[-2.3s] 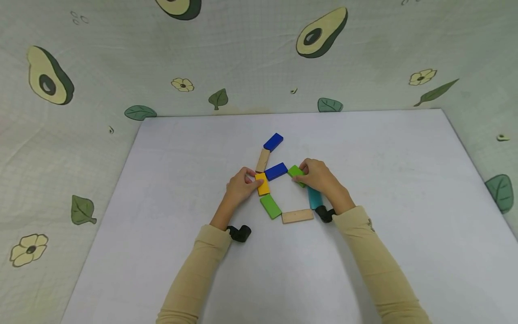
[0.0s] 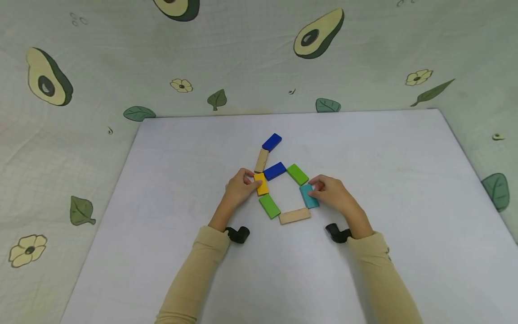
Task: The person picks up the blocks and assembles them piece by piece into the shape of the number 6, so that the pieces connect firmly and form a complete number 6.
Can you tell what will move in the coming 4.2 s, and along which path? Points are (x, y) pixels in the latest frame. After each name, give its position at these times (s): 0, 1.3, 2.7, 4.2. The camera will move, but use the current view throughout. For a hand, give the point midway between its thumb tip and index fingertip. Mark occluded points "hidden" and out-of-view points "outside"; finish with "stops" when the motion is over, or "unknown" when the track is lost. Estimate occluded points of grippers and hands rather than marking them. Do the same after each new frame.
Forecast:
right hand: (313, 189) (311, 180) (311, 176) (313, 181)

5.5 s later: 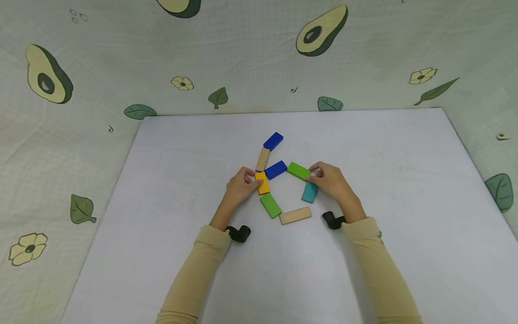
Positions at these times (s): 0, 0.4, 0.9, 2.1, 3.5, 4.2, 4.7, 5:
left hand: (258, 178) (258, 179) (258, 179) (257, 179) (266, 207) stops
right hand: (312, 174) (313, 174) (317, 179) (317, 203) (311, 217) stops

